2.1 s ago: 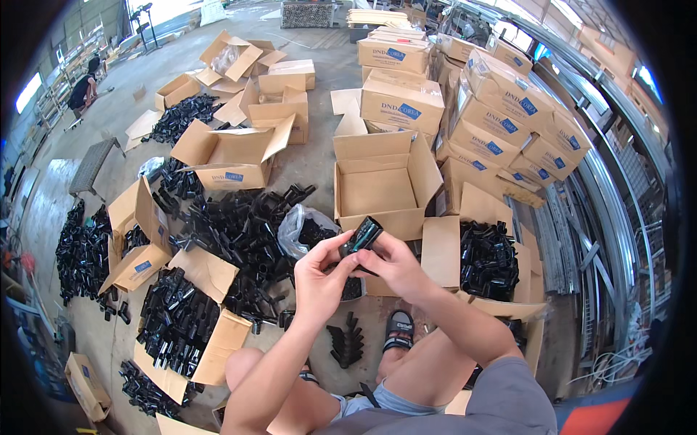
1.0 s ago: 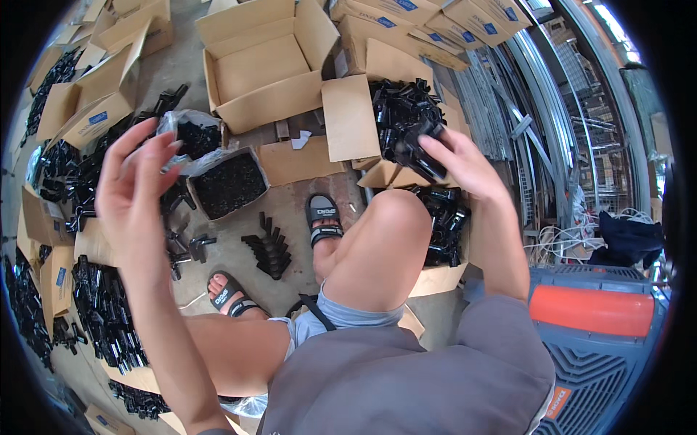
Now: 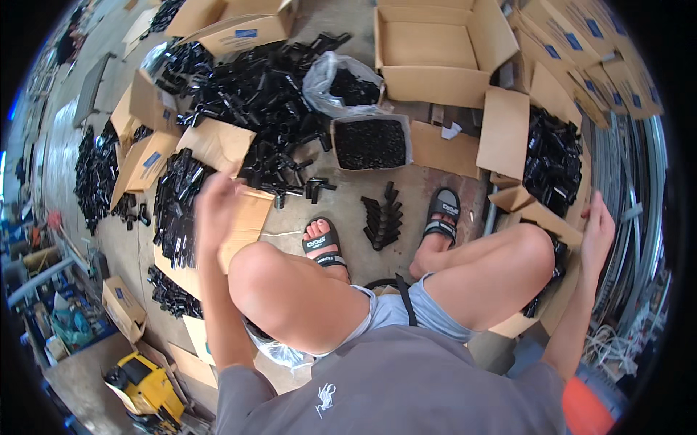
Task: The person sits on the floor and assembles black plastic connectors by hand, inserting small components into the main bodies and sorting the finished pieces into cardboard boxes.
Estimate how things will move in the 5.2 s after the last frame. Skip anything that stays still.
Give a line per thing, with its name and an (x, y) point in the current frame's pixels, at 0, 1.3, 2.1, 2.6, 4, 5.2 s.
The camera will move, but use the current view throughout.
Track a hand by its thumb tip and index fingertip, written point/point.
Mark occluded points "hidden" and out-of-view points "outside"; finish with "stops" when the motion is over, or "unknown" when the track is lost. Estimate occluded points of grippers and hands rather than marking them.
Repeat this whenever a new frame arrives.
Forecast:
black connector half shell: hidden (271, 160) (407, 125) (421, 117) (424, 129) (319, 28)
black connector half shell: hidden (363, 164) (434, 164) (444, 143) (436, 134) (326, 30)
left hand: (241, 190)/(238, 168) (287, 167)/(289, 150) (421, 137)/(425, 128) (413, 144)/(415, 77) (423, 158)/(422, 89) (284, 42)/(280, 33)
right hand: (593, 197)/(584, 209) (380, 151)/(374, 148) (418, 130)/(409, 126) (447, 112)/(434, 91) (438, 112)/(426, 102) (355, 77)/(359, 74)

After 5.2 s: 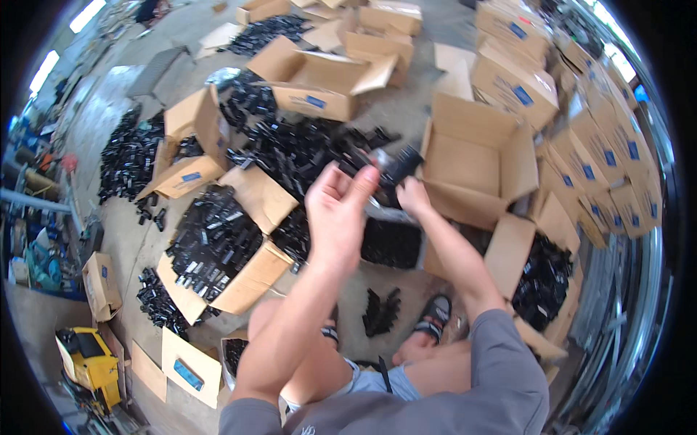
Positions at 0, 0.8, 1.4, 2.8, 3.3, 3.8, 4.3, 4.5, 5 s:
black connector half shell: (399, 169) (395, 184) (408, 198) (435, 255) (420, 211) (393, 201) (397, 195) (392, 192) (411, 206)
black connector half shell: (403, 172) (402, 186) (416, 203) (447, 260) (425, 220) (401, 211) (406, 204) (401, 201) (418, 215)
small black bolt: hidden hidden (440, 223) (421, 244) hidden hidden hidden hidden hidden
left hand: (372, 171)/(368, 157) (376, 181)/(374, 167) (381, 192)/(391, 182) (432, 249)/(439, 238) (406, 215)/(406, 204) (389, 207)/(381, 196) (394, 200)/(385, 191) (388, 197)/(378, 187) (406, 215)/(395, 199)
right hand: (394, 184)/(397, 182) (369, 184)/(371, 182) (451, 236)/(451, 221) (448, 241)/(446, 232) (387, 224)/(392, 226) (387, 251)/(395, 252) (390, 249)/(399, 249) (386, 245)/(393, 240) (453, 215)/(452, 203)

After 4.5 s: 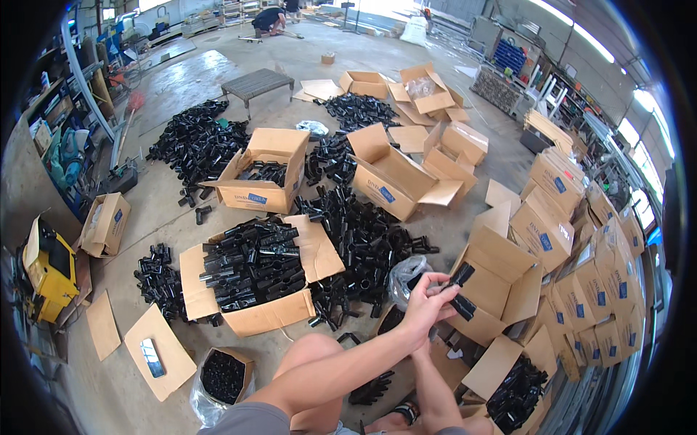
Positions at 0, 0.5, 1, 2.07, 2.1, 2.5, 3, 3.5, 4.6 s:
black connector half shell: (457, 285) (467, 297) (471, 308) (470, 308) (471, 308) (472, 307) (470, 307) (470, 307) (465, 311)
black connector half shell: (461, 293) (469, 304) (474, 313) (473, 312) (473, 312) (475, 311) (474, 310) (475, 311) (469, 319)
left hand: (455, 287)/(448, 279) (463, 301)/(457, 290) (469, 315)/(463, 302) (465, 318)/(461, 302) (466, 318)/(461, 302) (467, 320)/(462, 304) (466, 321)/(462, 304) (467, 320)/(463, 304) (461, 322)/(447, 315)
right hand: (408, 332)/(413, 330) (489, 310)/(491, 303) (476, 321)/(478, 313) (473, 321)/(478, 316) (474, 321)/(479, 316) (474, 320)/(477, 315) (476, 319)/(475, 313) (473, 320)/(476, 311) (469, 334)/(477, 316)

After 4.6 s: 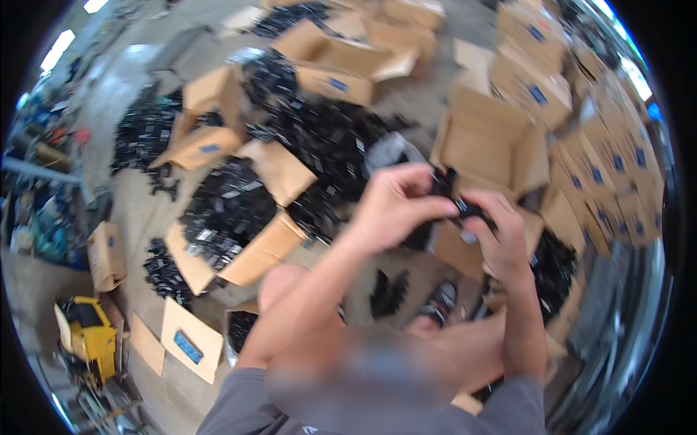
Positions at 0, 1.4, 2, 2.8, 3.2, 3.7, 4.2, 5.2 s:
black connector half shell: (449, 194) (426, 153) (420, 146) (406, 146) (414, 150) (427, 155) (441, 164) (439, 173)
black connector half shell: (457, 203) (438, 160) (426, 149) (413, 150) (422, 154) (434, 158) (447, 168) (442, 179)
small black bolt: hidden hidden hidden (425, 160) (436, 163) (439, 169) hidden hidden
left hand: (447, 209)/(423, 205) (442, 165)/(428, 143) (409, 138)/(404, 134) (379, 140)/(389, 140) (390, 143)/(398, 144) (402, 149)/(412, 148) (423, 155)/(420, 162) (437, 177)/(429, 155)
right hand: (464, 224)/(469, 197) (406, 197)/(412, 195) (393, 174)/(392, 173) (433, 168)/(433, 160) (444, 173)/(442, 164) (445, 175)/(444, 169) (448, 179)/(449, 169) (452, 188)/(447, 178)

